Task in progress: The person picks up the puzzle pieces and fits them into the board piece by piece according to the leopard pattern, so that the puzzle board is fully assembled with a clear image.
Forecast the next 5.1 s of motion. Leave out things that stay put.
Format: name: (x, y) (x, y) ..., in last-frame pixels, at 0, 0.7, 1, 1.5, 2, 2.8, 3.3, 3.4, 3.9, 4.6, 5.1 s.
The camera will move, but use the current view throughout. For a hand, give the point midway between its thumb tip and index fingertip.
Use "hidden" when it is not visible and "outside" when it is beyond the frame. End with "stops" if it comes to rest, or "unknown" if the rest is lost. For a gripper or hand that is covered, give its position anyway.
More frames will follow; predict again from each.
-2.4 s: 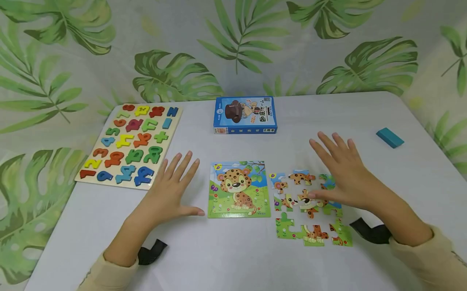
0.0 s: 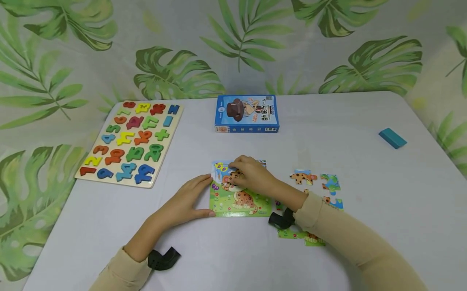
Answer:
leopard forehead puzzle piece: (304, 177) (304, 177) (304, 177) (304, 177) (304, 177) (303, 175) (277, 159) (265, 157) (239, 170) stops
left hand: (218, 194) (221, 193) (222, 192) (222, 192) (222, 191) (221, 191) (222, 189) (223, 188) (226, 184) (233, 186) unknown
right hand: (232, 173) (229, 171) (230, 171) (272, 155) (307, 166) (309, 176) (283, 161) (272, 160) (248, 169) (243, 172) (268, 161)

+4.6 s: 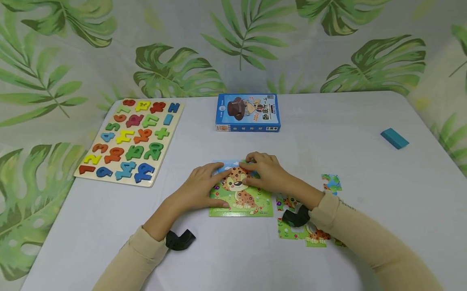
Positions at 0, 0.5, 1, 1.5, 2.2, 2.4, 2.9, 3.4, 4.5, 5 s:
sky and leaves corner puzzle piece: (331, 183) (331, 183) (331, 183) (331, 183) (333, 179) (324, 171) (263, 168) (259, 171) stops
right hand: (243, 172) (269, 161) (331, 170) (338, 177) (337, 179) (327, 172) (270, 167) (259, 170) (270, 170) (289, 192)

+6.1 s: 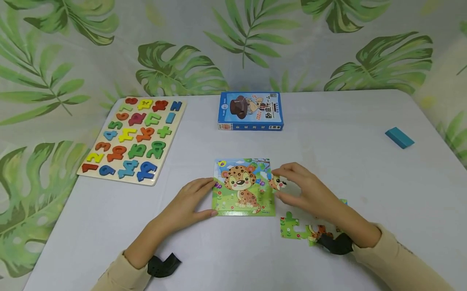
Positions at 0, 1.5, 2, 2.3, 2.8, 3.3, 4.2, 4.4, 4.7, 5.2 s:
leopard cheek and purple flower puzzle piece: (272, 181) (228, 184) stops
leopard nose puzzle piece: (314, 203) (314, 203) (314, 203) (314, 203) (315, 201) (315, 200) (245, 184) stops
right hand: (276, 185) (233, 187) (282, 173) (311, 184) (313, 199) (312, 200) (252, 179) (247, 181) (245, 183) (244, 185)

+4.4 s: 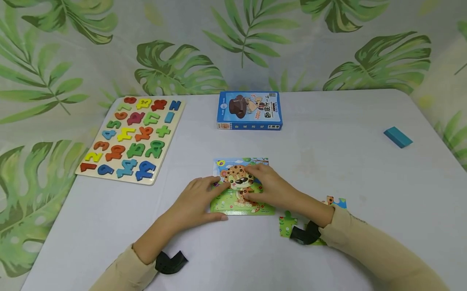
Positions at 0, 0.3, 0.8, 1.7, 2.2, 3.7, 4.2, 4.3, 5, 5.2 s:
blue and green edge puzzle piece: (337, 202) (337, 202) (337, 202) (337, 202) (335, 205) (260, 181) stops
right hand: (246, 180) (243, 183) (243, 185) (323, 183) (335, 198) (258, 182) (254, 183) (254, 184) (260, 186) (271, 187)

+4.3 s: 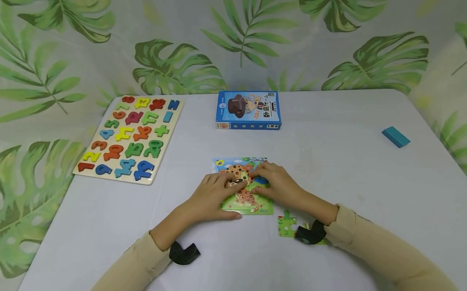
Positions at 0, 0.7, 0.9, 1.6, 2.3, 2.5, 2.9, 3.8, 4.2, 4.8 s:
green grass corner puzzle piece: (287, 226) (287, 226) (287, 226) (287, 226) (287, 225) (284, 226) (280, 221) (224, 200) stops
left hand: (248, 197) (243, 196) (235, 192) (217, 195) unknown
right hand: (252, 184) (259, 185) (270, 187) (291, 217) (289, 224) (290, 225) (287, 222) (231, 200) (228, 202) (234, 200)

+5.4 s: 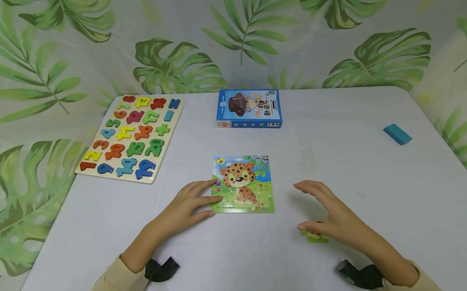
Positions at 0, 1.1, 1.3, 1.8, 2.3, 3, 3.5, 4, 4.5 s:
leopard paws puzzle piece: (316, 235) (308, 226) (291, 215) (249, 199) (245, 200) stops
right hand: (297, 204) (306, 225) (290, 214) (249, 199) (243, 200) (254, 200) (316, 202) (346, 219) (346, 227)

